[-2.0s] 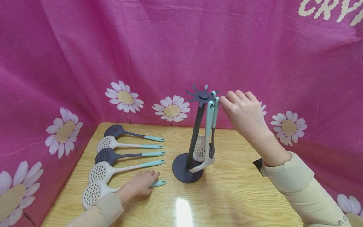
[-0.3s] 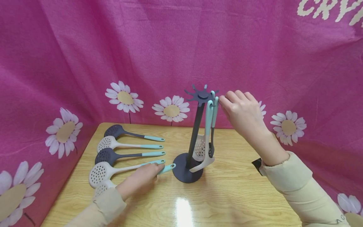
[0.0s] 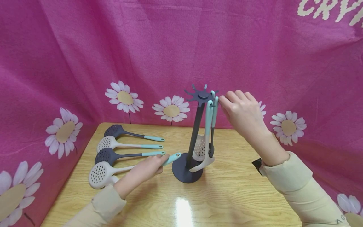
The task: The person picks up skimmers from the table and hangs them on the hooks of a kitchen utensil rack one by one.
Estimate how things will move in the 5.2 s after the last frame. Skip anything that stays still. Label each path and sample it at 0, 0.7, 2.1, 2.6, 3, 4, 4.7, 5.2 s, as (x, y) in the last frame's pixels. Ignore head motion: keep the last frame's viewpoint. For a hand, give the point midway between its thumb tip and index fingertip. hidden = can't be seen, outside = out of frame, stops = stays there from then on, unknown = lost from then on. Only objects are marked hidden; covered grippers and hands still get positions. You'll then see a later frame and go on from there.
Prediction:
white skimmer with mint handle: hidden (159, 160) (178, 141) (183, 141) (189, 141) (192, 141) stops

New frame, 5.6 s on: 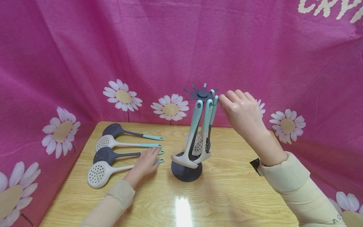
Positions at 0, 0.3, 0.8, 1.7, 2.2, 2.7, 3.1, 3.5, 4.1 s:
white skimmer with mint handle: (124, 168) (124, 168) (124, 168) (125, 165) (133, 156) (142, 144) (148, 138) (153, 134) (157, 131)
left hand: (163, 153) (158, 158) (155, 159) (155, 155) unknown

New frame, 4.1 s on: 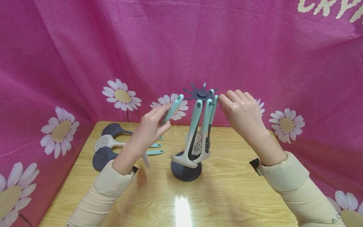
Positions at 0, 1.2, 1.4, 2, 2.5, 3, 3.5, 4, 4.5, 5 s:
white skimmer with mint handle: (157, 131) (170, 131) (174, 131) (178, 132) stops
dark gray skimmer with mint handle: (117, 155) (117, 155) (117, 155) (117, 155) (117, 155) (117, 155) (117, 155) (117, 155) (117, 155) (127, 154)
left hand: (175, 113) (184, 115) (185, 115) (187, 115) (187, 115) (186, 115) (171, 118) (162, 133) (157, 144) (154, 149)

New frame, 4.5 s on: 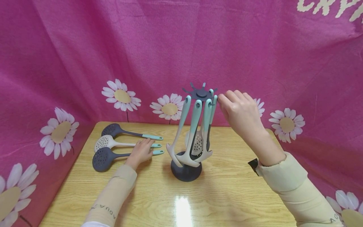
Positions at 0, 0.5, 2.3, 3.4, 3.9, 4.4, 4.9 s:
dark gray skimmer with mint handle: (126, 155) (126, 155) hidden (148, 126) (153, 121) (158, 116) (162, 117)

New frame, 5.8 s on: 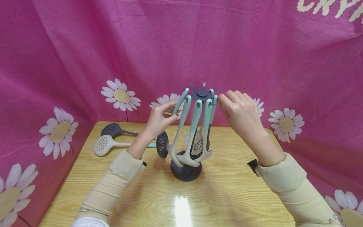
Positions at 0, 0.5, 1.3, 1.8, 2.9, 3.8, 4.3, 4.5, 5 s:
left hand: (181, 109) (182, 110) (184, 111) (184, 111) (165, 137) (177, 157) (176, 156) (175, 158) (174, 161)
right hand: (222, 101) (222, 101) (222, 101) (222, 101) (234, 130) (202, 167) (199, 168) stops

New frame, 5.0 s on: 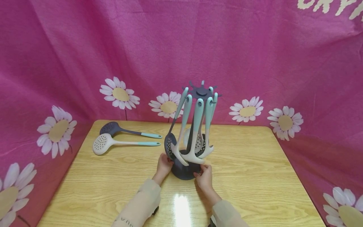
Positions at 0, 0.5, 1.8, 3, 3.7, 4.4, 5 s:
white skimmer with mint handle: (195, 136) (197, 136) (202, 136) stops
white skimmer with mint handle: (182, 131) (184, 133) (189, 139) (189, 139) (189, 139) stops
dark gray skimmer with mint handle: (174, 120) (173, 126) (174, 135) (175, 135) (175, 135) (175, 138) (177, 141)
left hand: (173, 160) (174, 162) (175, 169) unknown

